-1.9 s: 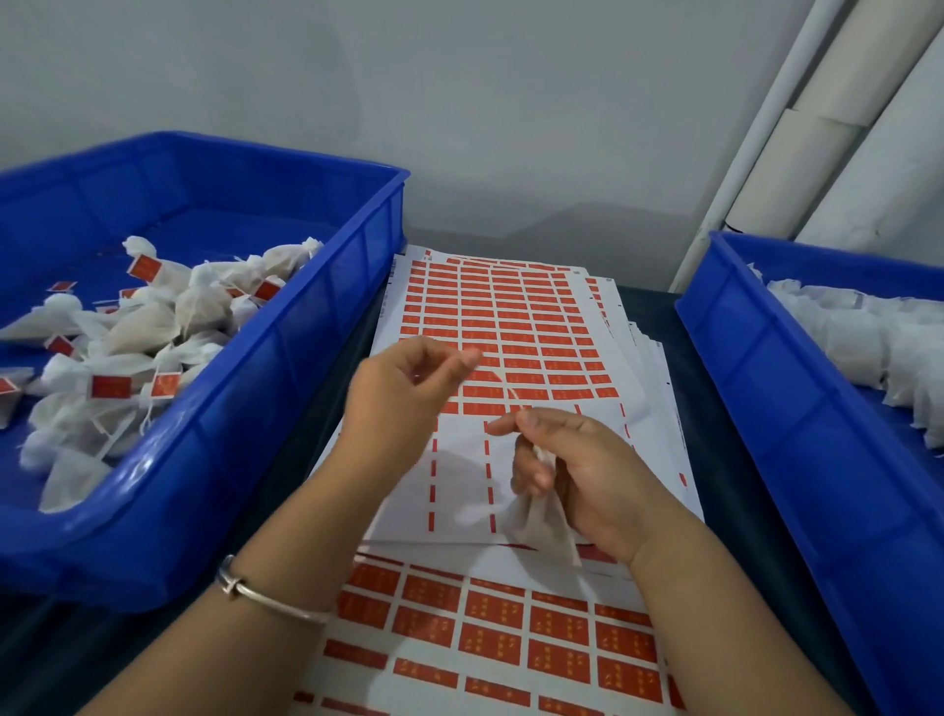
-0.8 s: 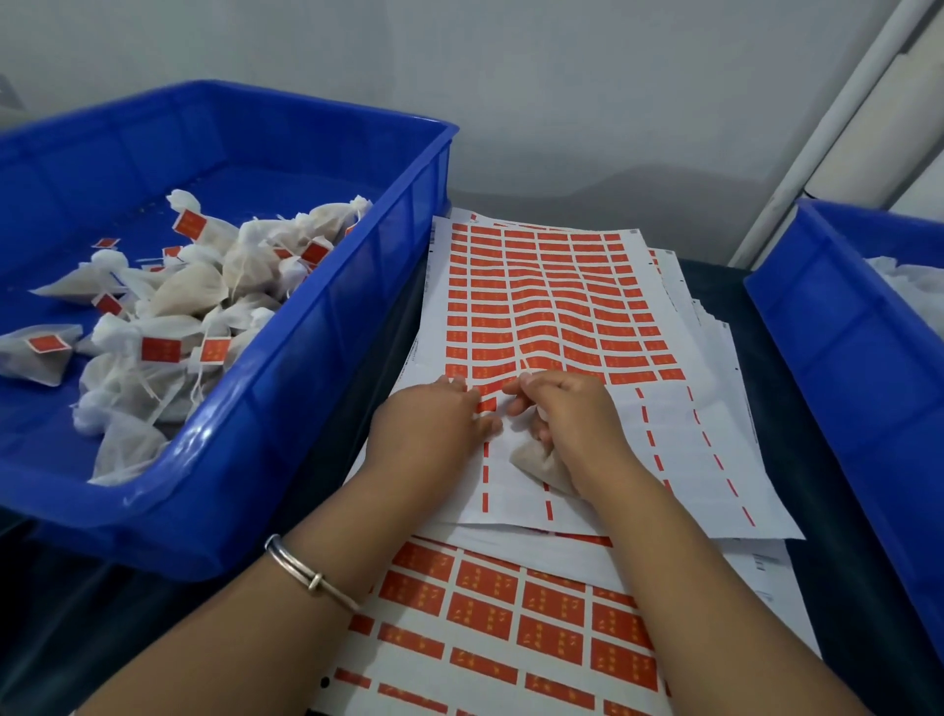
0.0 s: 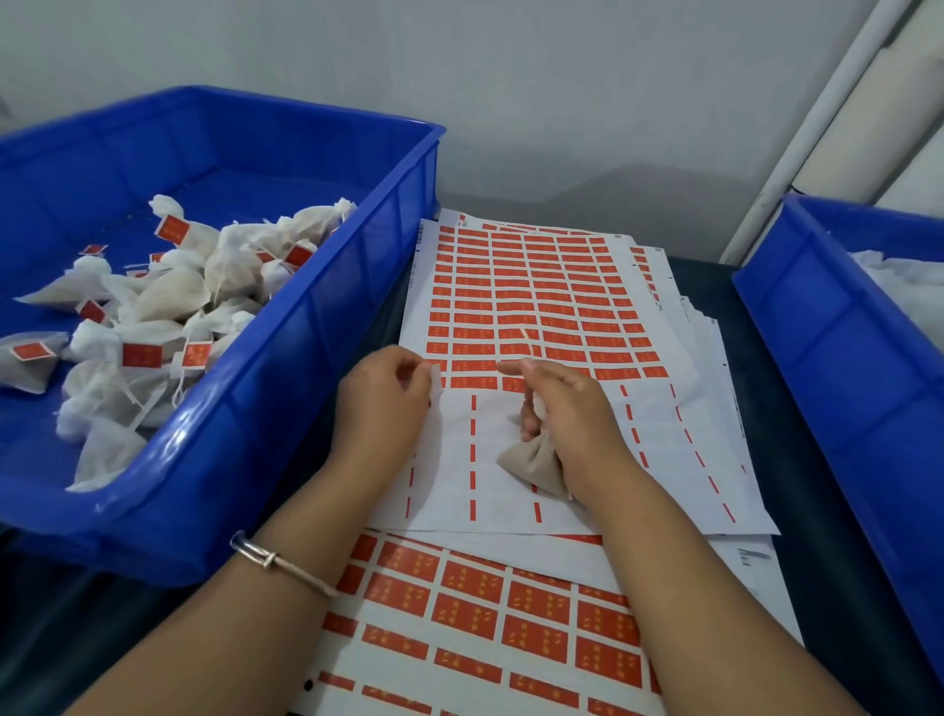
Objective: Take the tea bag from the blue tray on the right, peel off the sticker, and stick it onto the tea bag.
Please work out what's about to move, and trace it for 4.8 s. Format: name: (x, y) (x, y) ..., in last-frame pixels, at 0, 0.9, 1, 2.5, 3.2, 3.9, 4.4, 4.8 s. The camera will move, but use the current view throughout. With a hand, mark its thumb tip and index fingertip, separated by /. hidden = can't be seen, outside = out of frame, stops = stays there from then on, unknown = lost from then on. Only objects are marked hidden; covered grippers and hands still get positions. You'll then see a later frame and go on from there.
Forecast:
white drawstring tea bag: (533, 459) (516, 434) (521, 445) (507, 465) (502, 474) (499, 462) (423, 331) (228, 146)
small red sticker: (435, 378) (515, 357) (520, 359) (558, 387) (555, 389) (545, 387) (472, 186) (230, 38)
left hand: (427, 360)/(433, 370) (492, 342)/(510, 349) (503, 342)/(521, 351) (548, 373)/(549, 387) (527, 360)/(550, 403) (536, 372)/(542, 377) (478, 179)/(461, 204) (229, 38)/(220, 82)
right hand: (520, 355)/(494, 365) (526, 374)/(530, 352) (527, 384)/(532, 362) (564, 348)/(573, 334) (557, 359)/(564, 335) (540, 373)/(578, 309) (566, 366)/(548, 346) (552, 378)/(532, 363)

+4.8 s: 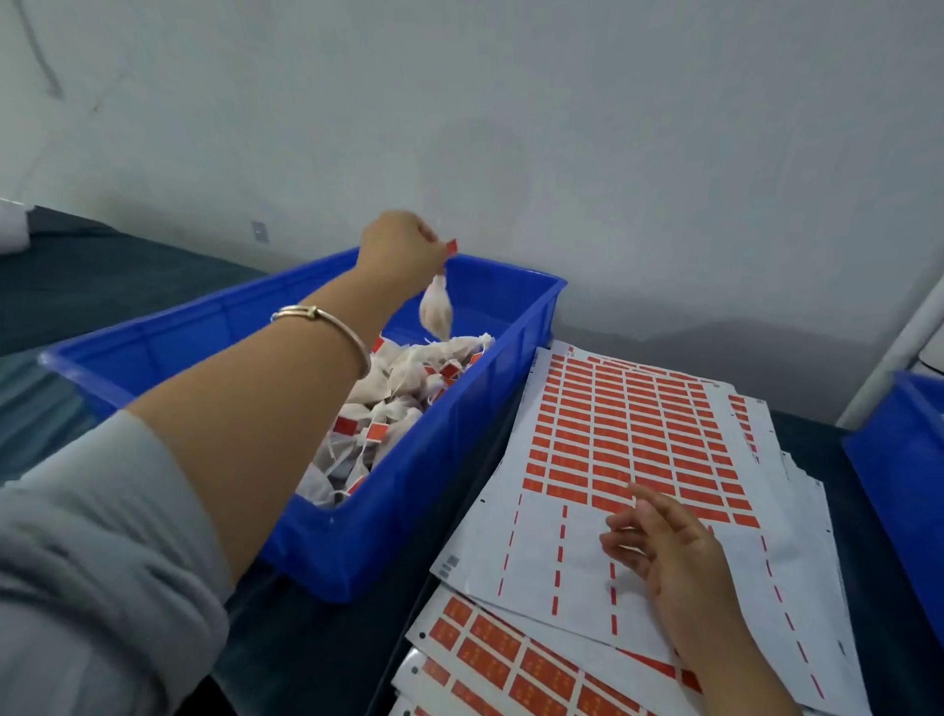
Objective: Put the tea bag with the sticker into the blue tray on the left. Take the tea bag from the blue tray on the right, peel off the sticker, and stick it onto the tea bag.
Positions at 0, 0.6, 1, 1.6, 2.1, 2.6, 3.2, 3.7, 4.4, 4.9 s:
white drawstring tea bag: (437, 309) (424, 339) hidden hidden hidden hidden hidden hidden hidden hidden
white drawstring tea bag: hidden hidden hidden hidden outside outside (632, 542) (640, 575) (690, 605) (736, 541)
left hand: (447, 246)/(437, 269) (578, 361)/(579, 372) (694, 559)/(688, 542) (707, 570)/(701, 537) (705, 569)/(698, 539) (704, 533)/(696, 499) (625, 485)/(636, 488) (609, 463)/(617, 475) (565, 445)/(576, 455) (639, 525)/(636, 525)
right hand: (638, 504)/(622, 488) (647, 492)/(635, 488) outside outside outside outside (624, 505)/(643, 506) (632, 509)/(627, 508) (670, 603)/(665, 605) (716, 512)/(707, 484)

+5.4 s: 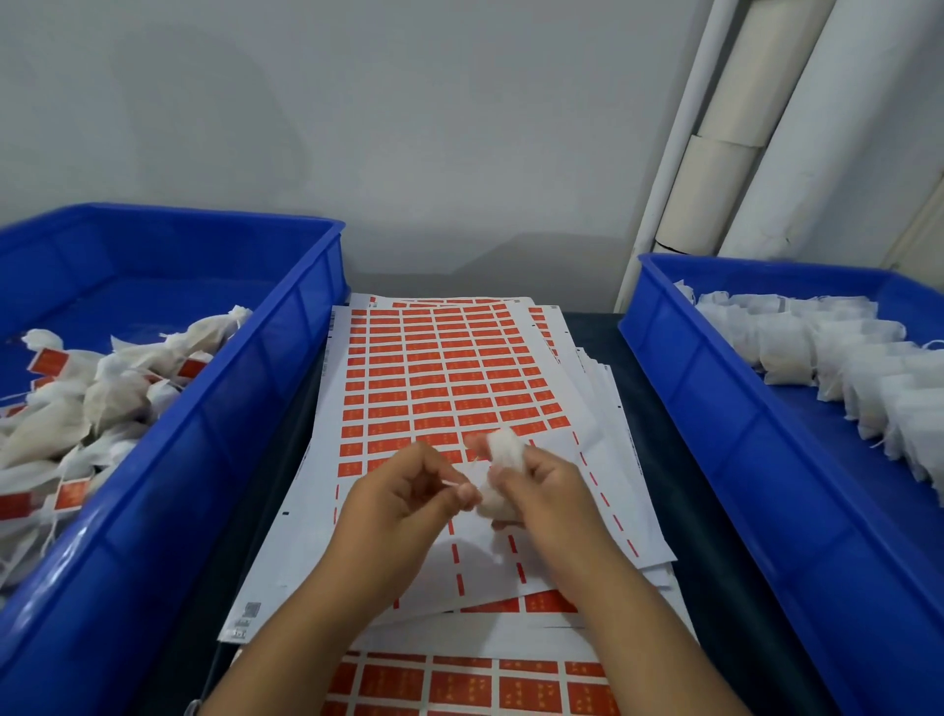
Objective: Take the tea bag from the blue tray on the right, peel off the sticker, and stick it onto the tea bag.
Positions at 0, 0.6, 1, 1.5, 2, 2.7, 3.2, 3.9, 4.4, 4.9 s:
white drawstring tea bag: (503, 475) (458, 538) (460, 516) (444, 511) (490, 506) (479, 511) (475, 546) (546, 502) (547, 509) (539, 519)
left hand: (471, 481)/(467, 485) (442, 454)/(446, 463) (439, 449)/(441, 466) (430, 452)/(434, 453) (441, 475)/(466, 473) (419, 452)/(422, 442) (456, 455)/(461, 456) (502, 466)/(452, 431) (494, 458)/(459, 449) (472, 453)/(465, 464)
right hand: (481, 459)/(460, 453) (424, 520)/(420, 523) (423, 514)/(438, 478) (441, 484)/(435, 476) (464, 469)/(439, 464) (450, 497)/(443, 471) (467, 469)/(442, 498) (511, 430)/(509, 439) (503, 444)/(497, 432) (490, 456)/(487, 446)

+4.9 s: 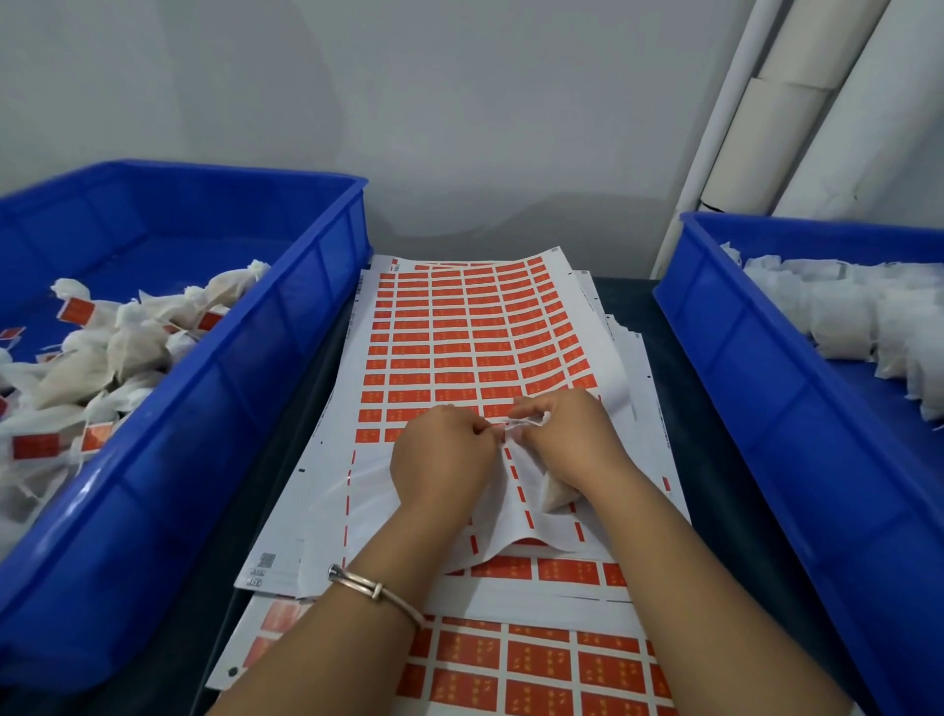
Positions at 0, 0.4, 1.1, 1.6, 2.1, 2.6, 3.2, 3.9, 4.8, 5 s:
white drawstring tea bag: (558, 486) (556, 487) (567, 486) (572, 478) (524, 492) (494, 484) (502, 496) (509, 495) (488, 482) (481, 481)
small red sticker: (496, 422) (500, 420) (487, 415) (443, 380) (487, 396) (503, 405) (521, 419) (537, 424) (516, 415) (505, 409)
left hand: (490, 416)/(484, 427) (500, 408)/(484, 430) (469, 386)/(474, 404) (425, 359)/(437, 371) (469, 379)/(492, 378) (478, 382)/(504, 394) (497, 400)/(515, 407) (507, 417)/(537, 418) (519, 415)/(518, 413) (510, 409)/(501, 413)
right hand: (509, 420)/(506, 410) (508, 415)/(507, 409) (507, 403)/(504, 411) (532, 365)/(514, 391) (495, 376)/(492, 406) (508, 422)/(501, 424) (514, 390)/(524, 401) (523, 388)/(530, 399) (501, 416)/(510, 368) (488, 409)/(489, 343)

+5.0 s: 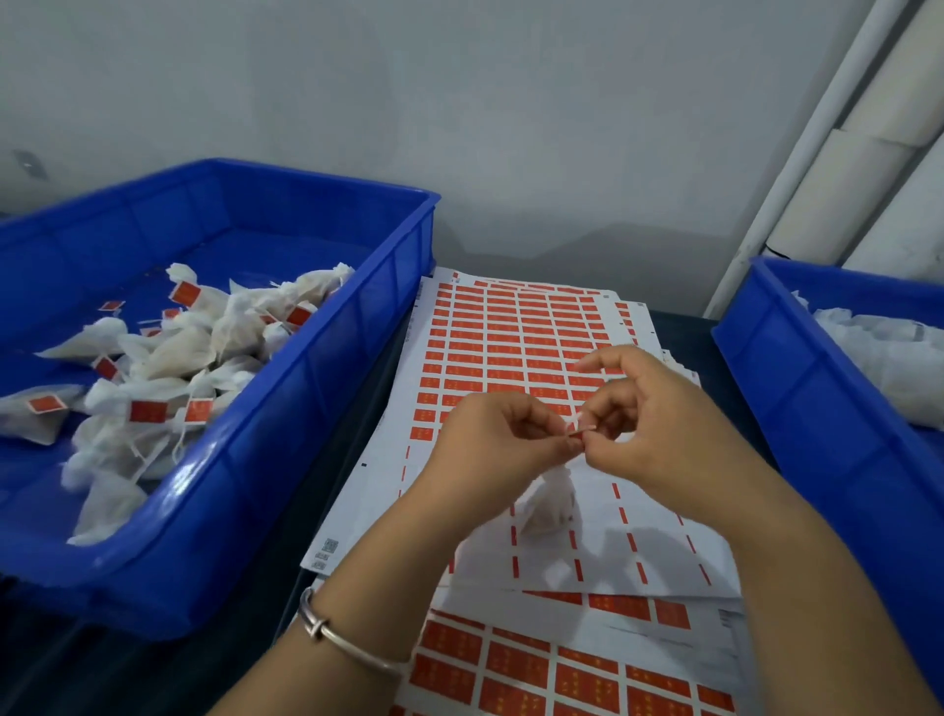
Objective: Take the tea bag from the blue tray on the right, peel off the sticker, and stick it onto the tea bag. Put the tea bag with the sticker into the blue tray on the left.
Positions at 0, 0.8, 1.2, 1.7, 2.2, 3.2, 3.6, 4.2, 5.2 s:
white drawstring tea bag: (547, 500) (222, 229) (240, 292) (214, 289) stops
small red sticker: (577, 433) (241, 168) (214, 222) (184, 281) stops
white drawstring tea bag: hidden hidden hidden hidden hidden (836, 299) (779, 250) (558, 464) (565, 466)
left hand: (578, 433)/(571, 436) (222, 176)/(217, 195) (229, 266)/(223, 284) (541, 391)/(545, 395) (626, 492)/(608, 444) (630, 489)/(608, 443) (631, 431)/(633, 392) (532, 437)/(541, 442) (465, 384)/(461, 361)
right hand: (558, 431)/(569, 368) (468, 491)/(473, 460) (468, 500)/(466, 476) (553, 407)/(547, 405) (918, 293)/(903, 287) (852, 270)/(862, 277) (792, 213)/(776, 207) (579, 418)/(573, 425) (552, 465)/(539, 478)

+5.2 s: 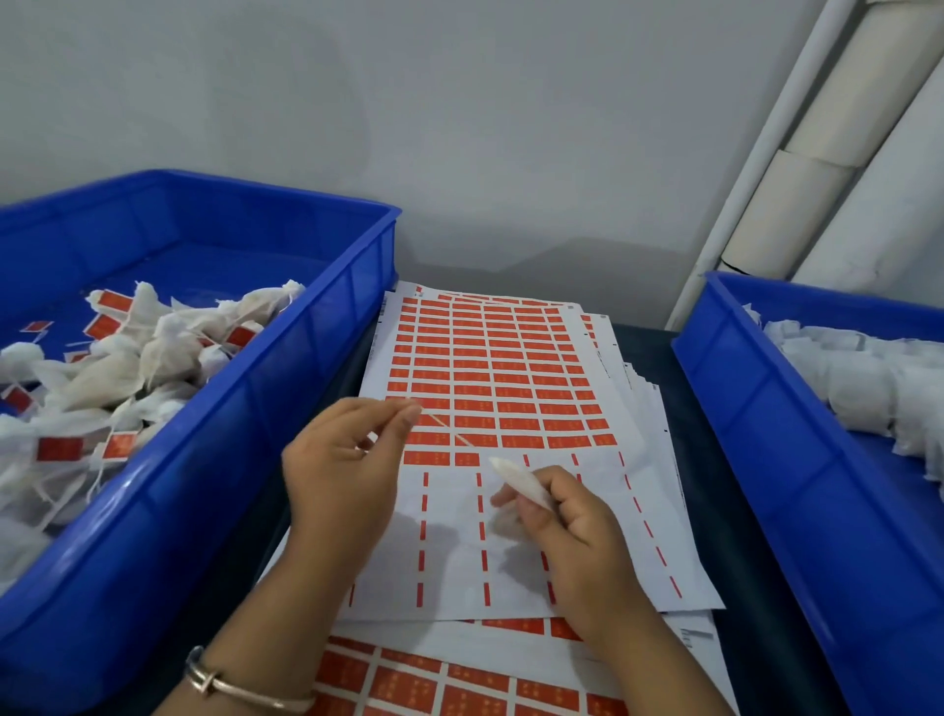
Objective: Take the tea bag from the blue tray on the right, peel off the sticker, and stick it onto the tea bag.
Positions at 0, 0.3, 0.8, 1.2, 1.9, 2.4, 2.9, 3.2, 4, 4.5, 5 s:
white drawstring tea bag: (522, 493) (552, 516) (560, 504) (522, 552) (524, 518) (521, 512) (530, 510) (525, 538) (542, 525) (538, 537) (518, 584)
left hand: (415, 410)/(413, 385) (441, 438)/(435, 447) (534, 511)/(544, 522) (519, 486)/(535, 499) (499, 469)/(514, 480) (499, 465)/(511, 473) (528, 488)/(511, 461) (510, 476)/(506, 460) (526, 496)/(529, 483) (452, 445)/(459, 433) (492, 466)/(492, 457)
right hand: (510, 493)/(497, 506) (546, 479)/(526, 504) (532, 493)/(515, 484) (499, 536)/(484, 538) (500, 506)/(494, 490) (507, 490)/(509, 468) (527, 485)/(518, 482) (510, 509)/(491, 506) (530, 488)/(505, 491) (509, 512)/(502, 484) (531, 506)/(492, 530)

